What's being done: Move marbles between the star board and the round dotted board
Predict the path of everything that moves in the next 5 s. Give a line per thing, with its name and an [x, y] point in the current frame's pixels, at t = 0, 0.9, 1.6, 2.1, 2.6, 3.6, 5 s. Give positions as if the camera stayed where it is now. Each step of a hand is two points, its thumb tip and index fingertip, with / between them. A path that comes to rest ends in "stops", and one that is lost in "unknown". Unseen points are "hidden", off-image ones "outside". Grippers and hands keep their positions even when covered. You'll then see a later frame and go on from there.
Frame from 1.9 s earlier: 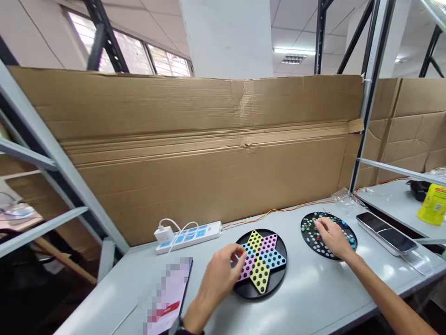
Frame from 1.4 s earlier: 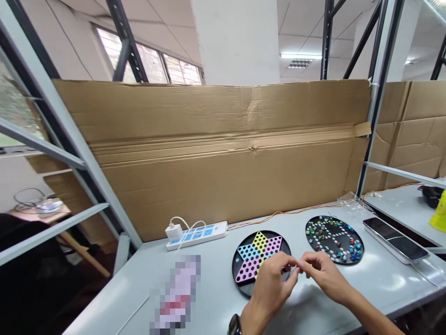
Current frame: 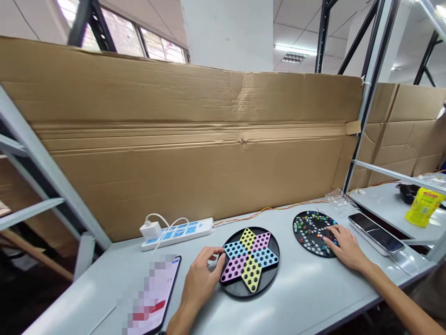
light blue marbles: [339, 244] [339, 244] [339, 236] [338, 237] [334, 227] [330, 220] hidden
left hand: [222, 254]/[224, 256] [238, 284]/[236, 252] [236, 267]/[236, 252] [236, 267]/[237, 253] stops
right hand: [325, 237]/[324, 233] [268, 277]/[259, 251] [336, 243]/[332, 238] [336, 244]/[335, 242] [326, 229]/[332, 229] [318, 207]/[326, 215] [319, 214]/[319, 216]

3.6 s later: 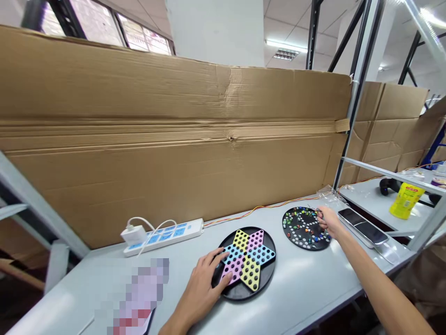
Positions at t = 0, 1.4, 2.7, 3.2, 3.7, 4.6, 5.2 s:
light blue marbles: [320, 216] hidden hidden [268, 240] stops
right hand: [309, 204]/[317, 212] [310, 211]/[310, 212] [265, 232]/[273, 235] unknown

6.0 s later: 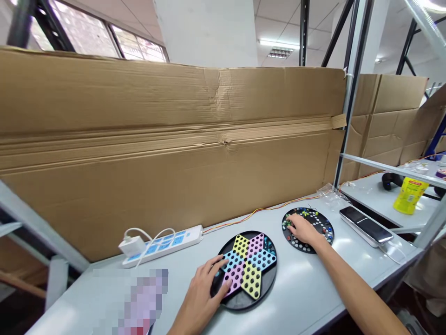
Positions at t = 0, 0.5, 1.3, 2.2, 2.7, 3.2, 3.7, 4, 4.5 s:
right hand: [290, 226]/[285, 225] [296, 217]/[296, 222] [335, 230]/[329, 225] [328, 213]/[332, 215] [327, 209]/[332, 216] unknown

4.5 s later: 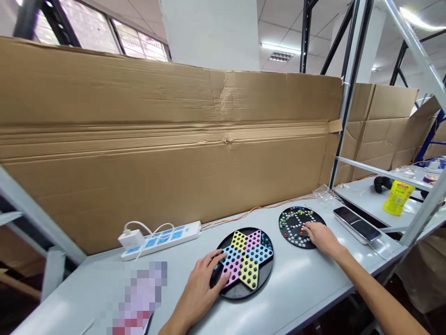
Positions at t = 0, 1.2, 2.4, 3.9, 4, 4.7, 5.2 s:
right hand: [305, 228]/[306, 237] [245, 288]/[251, 276] [302, 207]/[298, 210] unknown

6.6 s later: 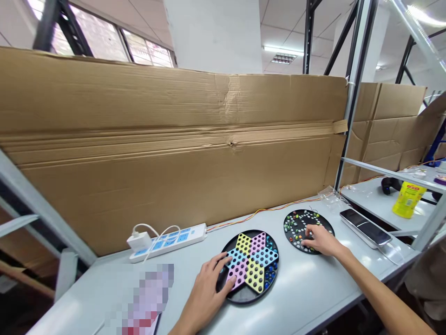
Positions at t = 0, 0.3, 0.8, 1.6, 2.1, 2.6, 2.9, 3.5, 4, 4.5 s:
red marbles: [306, 227] [305, 224] hidden hidden hidden [253, 235] stops
right hand: [299, 241]/[310, 239] [297, 226]/[307, 231] [291, 236]/[292, 240] [252, 236]/[249, 236] [244, 232]/[244, 235] [274, 214]/[273, 213] [294, 216]/[291, 218] [279, 214]/[276, 215] [252, 234]/[249, 239] [298, 227]/[291, 223]

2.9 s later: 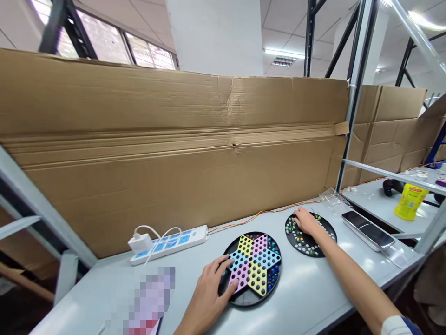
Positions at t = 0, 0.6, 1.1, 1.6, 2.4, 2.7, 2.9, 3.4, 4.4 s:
right hand: [296, 218]/[293, 220] [281, 216]/[278, 217] [255, 236]/[251, 241] [300, 229]/[293, 225] [303, 224]/[304, 222] [305, 224]/[309, 225] [301, 240]/[307, 239] [304, 218]/[312, 227] [302, 228]/[320, 240]

